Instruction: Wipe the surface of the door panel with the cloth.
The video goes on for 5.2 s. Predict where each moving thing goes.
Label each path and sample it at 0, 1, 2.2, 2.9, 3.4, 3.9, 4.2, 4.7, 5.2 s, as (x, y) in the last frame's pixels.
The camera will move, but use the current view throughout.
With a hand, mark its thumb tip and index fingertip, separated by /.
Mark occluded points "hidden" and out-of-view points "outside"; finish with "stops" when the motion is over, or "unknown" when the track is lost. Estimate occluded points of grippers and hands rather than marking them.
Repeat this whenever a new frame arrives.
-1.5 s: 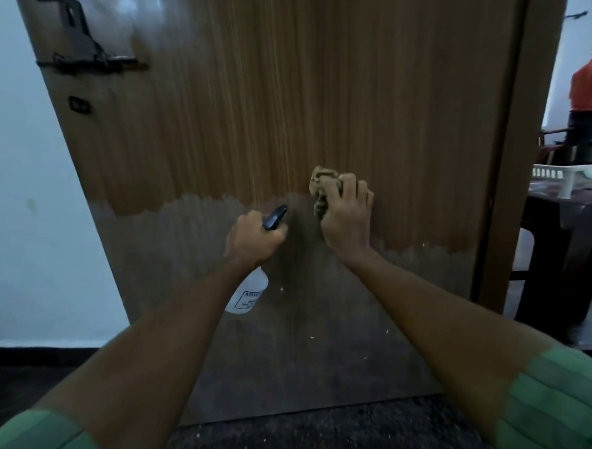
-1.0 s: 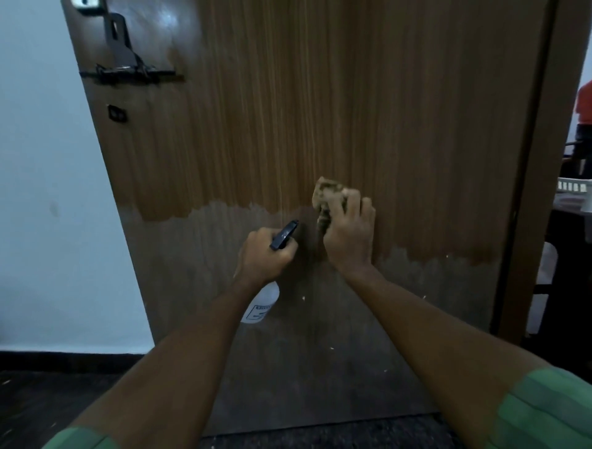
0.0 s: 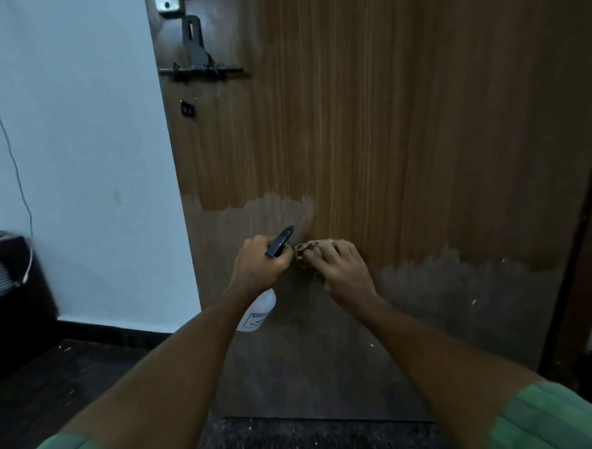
white spray bottle with black nozzle: (263, 293) (222, 302) (176, 303) (151, 306) (140, 320) (141, 365) (161, 358) (163, 359) (185, 352)
crumpled tan checked cloth: (312, 252) (280, 197) (223, 263) (209, 246) (182, 205) (199, 236) (204, 259) (210, 303) (235, 323)
left hand: (286, 249)/(277, 263) (256, 254)/(242, 261) (199, 250)/(189, 268) (171, 252)/(161, 270) (168, 266)/(152, 284) (181, 317)/(163, 332) (195, 306)/(175, 326) (189, 302)/(183, 322) (212, 302)/(204, 318)
right hand: (328, 267)/(313, 250) (294, 210)/(290, 179) (247, 266)/(222, 256) (223, 255)/(201, 251) (200, 206)/(181, 200) (221, 250)/(207, 225) (223, 271)/(210, 248) (223, 329)/(205, 305) (260, 343)/(243, 319)

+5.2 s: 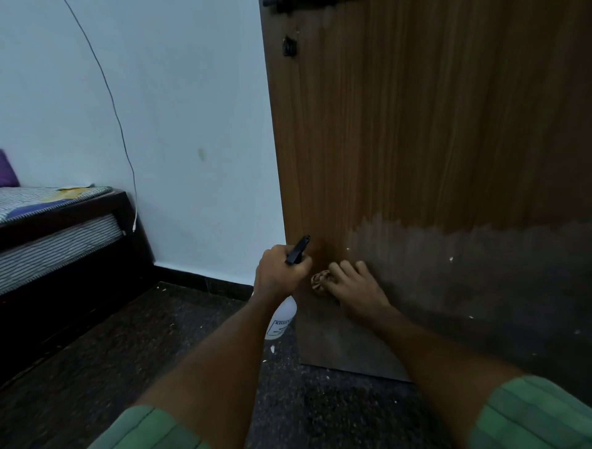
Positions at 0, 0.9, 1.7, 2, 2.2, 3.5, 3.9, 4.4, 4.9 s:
white spray bottle with black nozzle: (285, 302) (311, 296) (361, 300) (380, 295) (383, 298) (443, 298) (461, 298) (489, 297) (508, 302)
crumpled tan checked cloth: (322, 280) (364, 252) (405, 239) (419, 217) (430, 288) (488, 277) (503, 280) (549, 255) (564, 287)
left hand: (308, 257)/(300, 272) (341, 254)/(334, 266) (390, 257)/(379, 271) (403, 251)/(392, 265) (410, 256)/(399, 269) (485, 262)/(473, 273) (505, 260)/(497, 271) (534, 257)/(525, 269) (553, 266)/(542, 276)
right hand: (347, 301)/(331, 277) (381, 272)/(373, 244) (418, 257)/(417, 231) (431, 229)/(432, 208) (452, 306)/(435, 279) (512, 299)/(498, 266) (521, 302)/(501, 269) (552, 273)/(554, 240) (585, 310)/(560, 277)

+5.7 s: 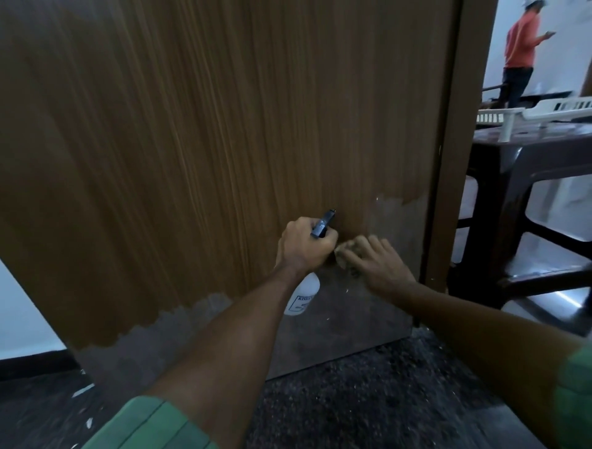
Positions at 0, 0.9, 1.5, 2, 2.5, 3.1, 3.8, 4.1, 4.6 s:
white spray bottle with black nozzle: (306, 280) (346, 272) (368, 271) (352, 306) (359, 308) (343, 314) (317, 323) (297, 326) (276, 334)
crumpled tan checked cloth: (347, 256) (386, 225) (414, 200) (411, 217) (405, 258) (380, 253) (360, 270) (352, 296) (321, 273)
left hand: (330, 232)/(324, 246) (368, 225)/(363, 239) (392, 225)/(387, 239) (394, 275)/(380, 280) (391, 271)/(381, 282) (369, 275)/(358, 286) (341, 278)/(333, 291) (322, 281)/(313, 295) (300, 286)/(289, 300)
right hand: (359, 271)/(342, 246) (391, 239)/(383, 214) (419, 217)/(415, 192) (423, 228)/(416, 205) (410, 272)/(404, 251) (387, 262)/(380, 244) (365, 283)/(356, 258) (366, 305)/(347, 288) (329, 283)/(323, 267)

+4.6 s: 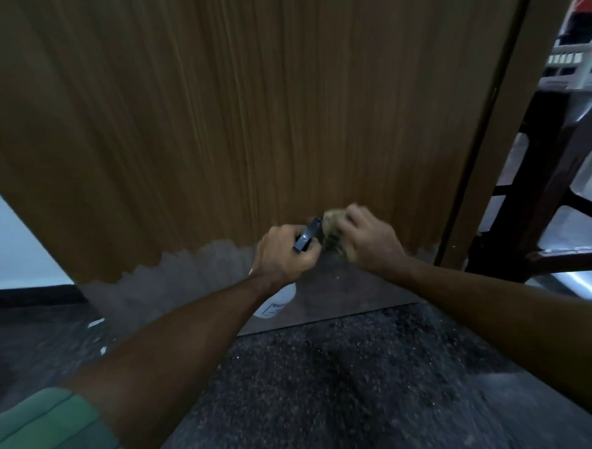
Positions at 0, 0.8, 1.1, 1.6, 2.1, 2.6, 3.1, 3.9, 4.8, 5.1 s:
white spray bottle with black nozzle: (281, 288) (233, 313) (222, 334) (190, 334) (157, 348) (134, 353) (127, 357) (77, 385) (52, 402) (30, 378)
crumpled tan checked cloth: (334, 230) (290, 246) (279, 264) (263, 270) (233, 227) (212, 246) (184, 260) (142, 281) (110, 278) (75, 273)
left hand: (310, 241)/(297, 254) (267, 265)/(252, 278) (257, 282)/(243, 296) (226, 280)/(209, 297) (200, 290)/(175, 308) (181, 291)/(160, 307) (169, 297)/(148, 315) (120, 317)/(102, 334) (92, 323)/(78, 346) (70, 301)/(42, 335)
right hand: (342, 241)/(337, 223) (296, 253)/(289, 236) (301, 271)/(279, 257) (282, 280)/(259, 261) (242, 245)/(228, 213) (235, 253)/(209, 230) (197, 267)/(179, 255) (159, 288)/(134, 273) (134, 288)/(99, 272) (96, 287)/(79, 269)

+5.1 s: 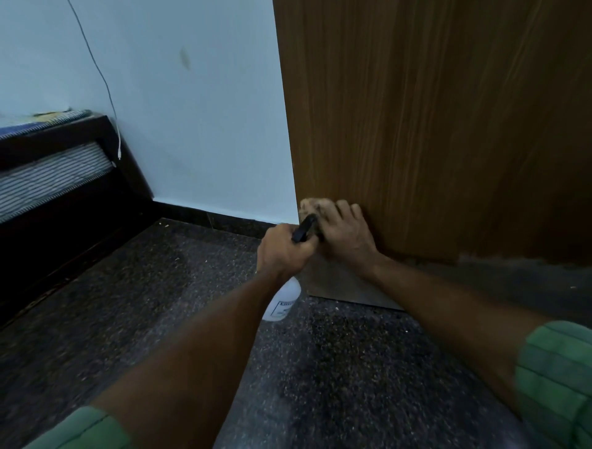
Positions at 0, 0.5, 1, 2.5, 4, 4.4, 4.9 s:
white spray bottle with black nozzle: (286, 284) (273, 280) (255, 324) (278, 314) (323, 304) (332, 300) (335, 311)
crumpled tan checked cloth: (310, 209) (299, 216) (305, 244) (311, 282) (358, 292) (353, 288) (374, 250)
left hand: (315, 231)/(298, 253) (299, 230)/(288, 251) (293, 280)/(280, 288) (302, 268)/(295, 284) (357, 268)/(343, 278) (358, 261)/(349, 272) (363, 270)/(348, 282)
right hand: (324, 226)/(313, 206) (313, 236)/(299, 213) (328, 258)/(308, 235) (322, 284)/(310, 270) (378, 299)/(360, 282) (368, 298)/(355, 282) (395, 268)/(377, 246)

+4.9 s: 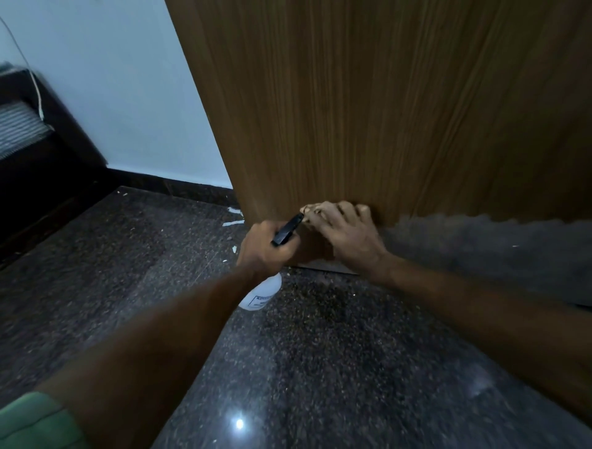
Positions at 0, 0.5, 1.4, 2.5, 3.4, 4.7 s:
white spray bottle with black nozzle: (265, 279) (284, 283) (258, 301) (345, 298) (343, 287) (397, 292)
crumpled tan checked cloth: (312, 213) (336, 236) (305, 263) (423, 212) (378, 255) (484, 220)
left hand: (295, 236)/(281, 248) (314, 242)/(303, 255) (288, 258)/(277, 271) (385, 260)/(372, 273) (374, 245)/(363, 258) (450, 262)/(434, 274)
right hand: (334, 231)/(316, 209) (358, 241)/(339, 227) (307, 273)/(301, 264) (441, 228)/(429, 199) (385, 273)/(374, 259) (501, 231)/(499, 206)

